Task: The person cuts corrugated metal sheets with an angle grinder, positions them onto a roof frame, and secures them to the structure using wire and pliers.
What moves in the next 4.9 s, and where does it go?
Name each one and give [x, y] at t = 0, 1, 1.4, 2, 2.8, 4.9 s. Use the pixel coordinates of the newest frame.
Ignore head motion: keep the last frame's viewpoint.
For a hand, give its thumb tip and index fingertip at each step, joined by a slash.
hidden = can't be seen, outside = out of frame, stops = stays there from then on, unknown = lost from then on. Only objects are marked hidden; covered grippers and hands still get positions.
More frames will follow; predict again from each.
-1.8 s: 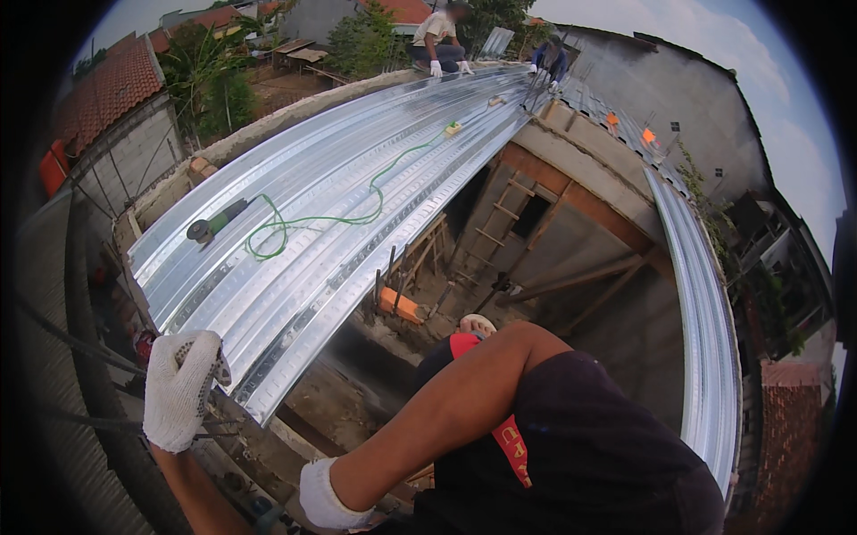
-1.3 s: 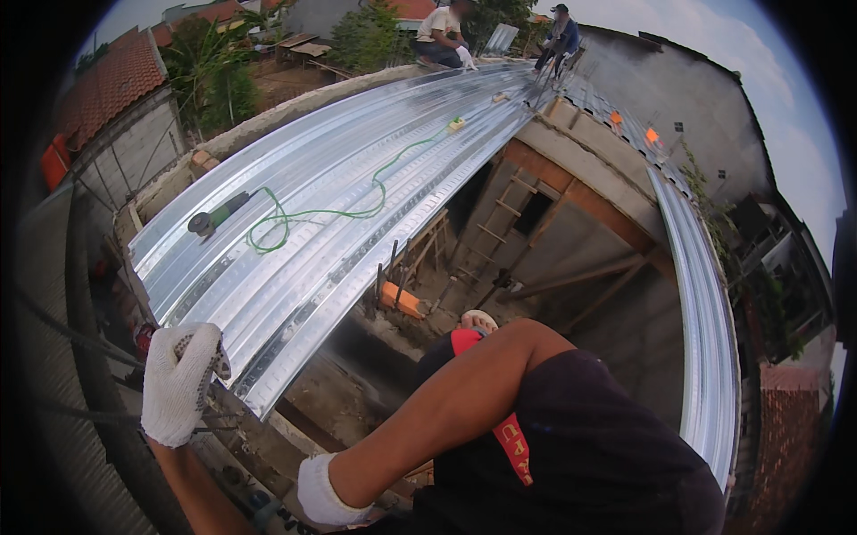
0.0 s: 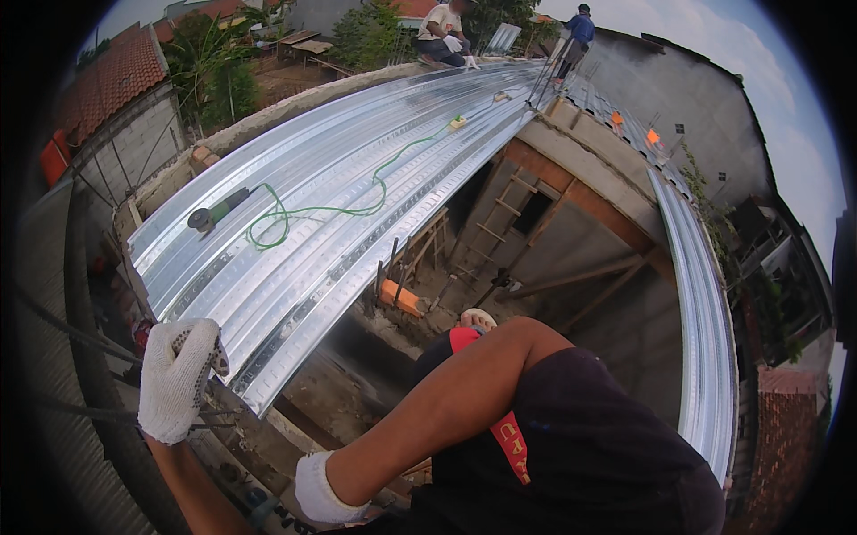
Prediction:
left hand: [203, 319]/[216, 355] [204, 323]/[210, 346] [212, 319]/[223, 344] [194, 342]/[189, 314] [138, 332]/[174, 330] [155, 326]/[186, 329]

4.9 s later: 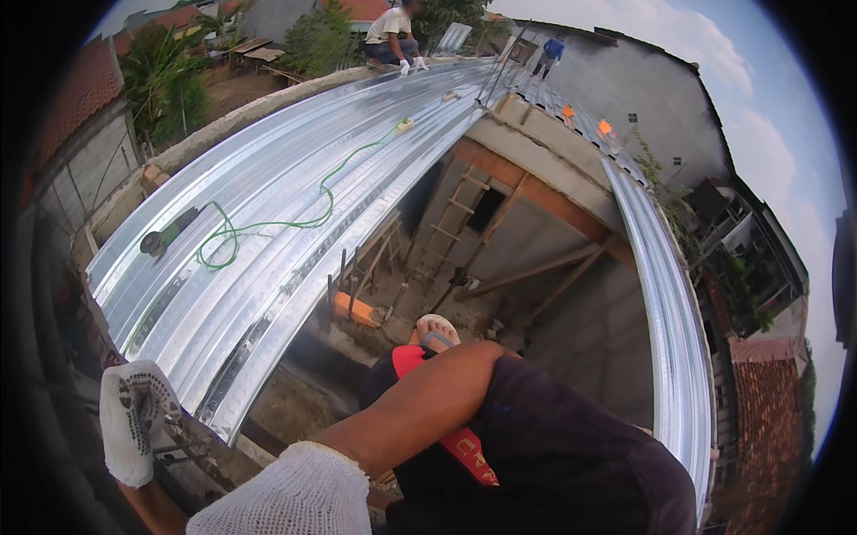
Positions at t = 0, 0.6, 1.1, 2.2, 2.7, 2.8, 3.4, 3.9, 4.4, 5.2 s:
left hand: [111, 365]/[141, 365] [111, 367]/[142, 368] [110, 369]/[142, 368] [112, 368]/[142, 367] [115, 368]/[146, 367] [115, 368]/[146, 367] [185, 377]/[192, 384] [174, 346]/[185, 363] [153, 351]/[154, 347] [131, 356]/[135, 352]

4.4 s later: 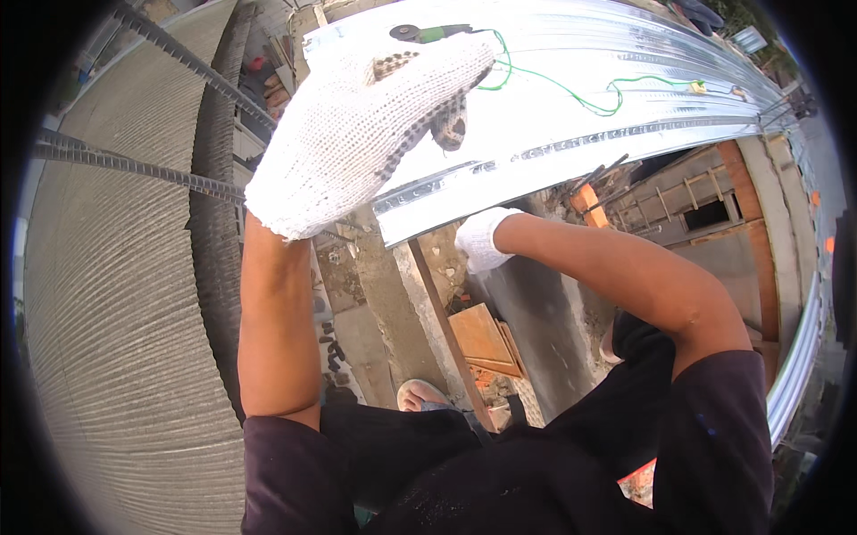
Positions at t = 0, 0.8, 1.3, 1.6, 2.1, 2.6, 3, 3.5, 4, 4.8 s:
left hand: [429, 99]/[417, 101] [369, 97]/[370, 100] [352, 115]/[352, 103] [349, 113]/[350, 115] [380, 109]/[375, 117] [362, 114]/[358, 117] [362, 114]/[357, 112] [386, 113]/[378, 114] [314, 179]/[324, 162] [347, 173]/[368, 170]
right hand: [479, 268]/[481, 259] [405, 210]/[382, 202] [383, 210]/[360, 187] [348, 211]/[334, 181] [320, 186]/[314, 171] [310, 194]/[308, 175] [312, 186]/[308, 177] [322, 180]/[318, 165] [495, 53]/[465, 11] [709, 376]/[705, 358]

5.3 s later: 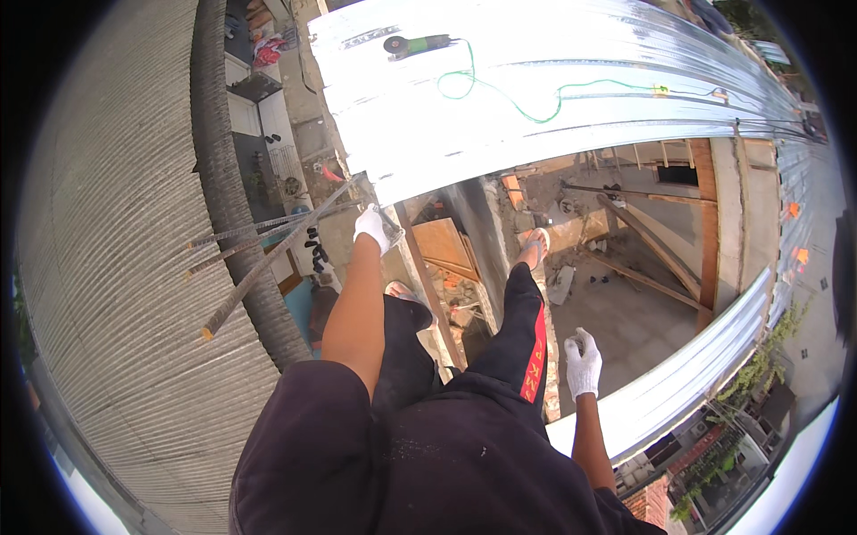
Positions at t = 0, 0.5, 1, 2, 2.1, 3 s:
left hand: [363, 208]/[370, 210] [318, 238]/[311, 221] [316, 161]/[333, 169] [265, 294]/[298, 260] [264, 304]/[294, 267] unknown
right hand: [566, 339]/[574, 326] [537, 345]/[550, 327] [563, 417]/[570, 410] [502, 51]/[509, 47] [500, 47]/[508, 42] [427, 48]/[425, 41]

